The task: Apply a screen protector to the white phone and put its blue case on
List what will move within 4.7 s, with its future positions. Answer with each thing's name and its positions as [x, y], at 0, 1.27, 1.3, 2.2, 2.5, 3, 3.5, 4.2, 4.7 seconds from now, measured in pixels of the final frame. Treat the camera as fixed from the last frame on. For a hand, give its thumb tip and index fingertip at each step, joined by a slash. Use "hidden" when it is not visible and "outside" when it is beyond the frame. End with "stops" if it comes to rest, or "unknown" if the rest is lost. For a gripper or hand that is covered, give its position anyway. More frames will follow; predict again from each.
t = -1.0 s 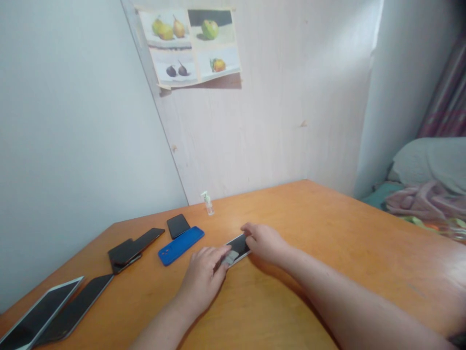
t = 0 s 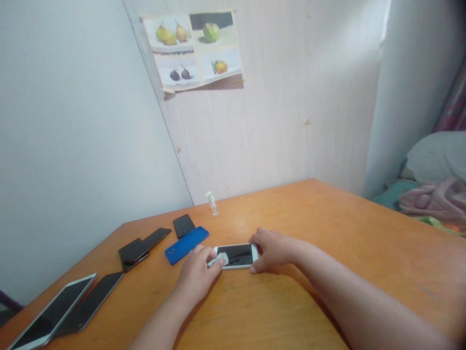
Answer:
left hand: [221, 260]/[216, 263] [229, 246]/[228, 249] [229, 247]/[229, 250] [246, 283]/[240, 258] [254, 267]/[246, 248] [258, 278]/[247, 250] [266, 286]/[252, 255] [270, 280]/[257, 250] [270, 293]/[257, 259]

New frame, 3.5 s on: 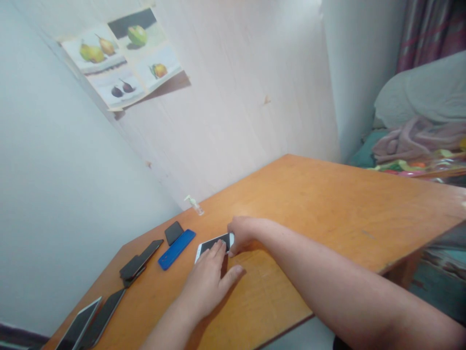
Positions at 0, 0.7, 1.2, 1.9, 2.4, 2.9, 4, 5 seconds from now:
left hand: [241, 267]/[230, 244] [244, 261]/[234, 239] [243, 272]/[234, 246] [250, 264]/[240, 240] [228, 258]/[218, 242] [248, 265]/[235, 238] [217, 279]/[210, 252] [209, 288]/[206, 258]

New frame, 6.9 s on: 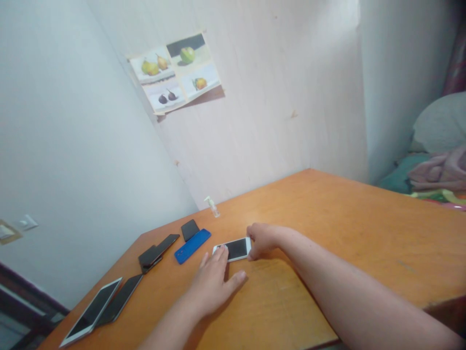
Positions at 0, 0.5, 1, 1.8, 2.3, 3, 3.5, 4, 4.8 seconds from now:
left hand: [243, 278]/[230, 250] [246, 264]/[232, 244] [250, 267]/[234, 242] [255, 280]/[240, 248] [260, 274]/[245, 245] [263, 286]/[249, 250] [266, 276]/[251, 246] [268, 261]/[256, 239] [268, 271]/[255, 241]

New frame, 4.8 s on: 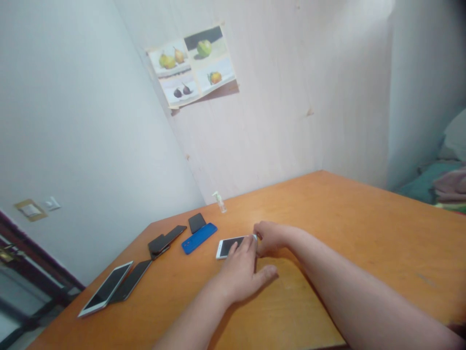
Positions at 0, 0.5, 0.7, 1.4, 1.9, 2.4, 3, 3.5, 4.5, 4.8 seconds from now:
small white cleaning wipe: hidden hidden hidden hidden hidden hidden hidden [248, 252] [231, 241] [230, 241]
left hand: [273, 269]/[261, 239] [252, 274]/[236, 244] [273, 277]/[255, 241] [263, 284]/[247, 247] [248, 288]/[236, 251] [263, 281]/[252, 247] [241, 254]/[247, 255] [240, 254]/[248, 255] [231, 240]/[235, 233] [229, 239]/[231, 230]
right hand: [258, 257]/[258, 243] [257, 257]/[257, 242] [258, 257]/[258, 243] [257, 258]/[257, 241] [257, 259]/[258, 243] [258, 259]/[258, 242] [259, 259]/[260, 242] [256, 248]/[253, 236] [239, 235]/[240, 241] [231, 241]/[240, 247]

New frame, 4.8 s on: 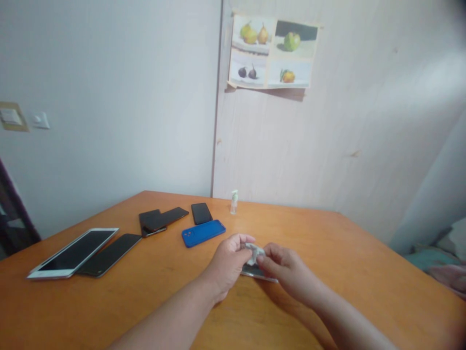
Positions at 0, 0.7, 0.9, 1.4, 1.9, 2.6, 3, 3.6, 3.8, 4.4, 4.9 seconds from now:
small white cleaning wipe: [254, 255] [261, 252] [258, 252] [259, 254] [258, 255] [257, 250] [271, 241] [273, 241] [273, 247] hidden hidden
left hand: [255, 253]/[255, 242] [262, 254]/[269, 253] [255, 250]/[262, 251] [258, 247]/[252, 248] [260, 251]/[261, 254] [259, 251]/[256, 247] [243, 261]/[240, 235] [252, 284]/[247, 255] [254, 292]/[243, 260] stops
right hand: [258, 257]/[262, 267] [264, 251]/[268, 266] [263, 250]/[264, 259] [264, 249]/[263, 261] [263, 251]/[263, 257] [259, 253]/[256, 256] [271, 238]/[272, 245] [276, 240]/[275, 245] [277, 247]/[273, 249] [267, 255]/[262, 259] [265, 261]/[260, 254]

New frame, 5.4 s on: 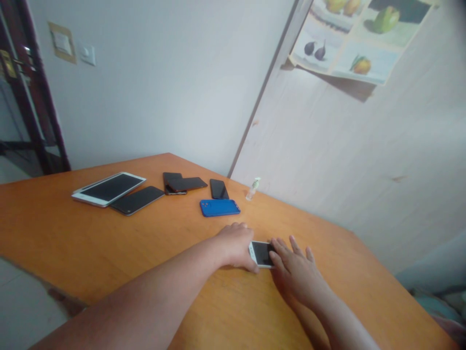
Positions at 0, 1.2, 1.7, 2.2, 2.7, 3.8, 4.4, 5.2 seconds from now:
right hand: [270, 256]/[267, 242] [270, 267]/[266, 249] [281, 266]/[276, 252] [285, 271]/[280, 261] [286, 275]/[281, 262] [266, 268]/[253, 257] [261, 258]/[249, 245] [276, 255]/[271, 242]

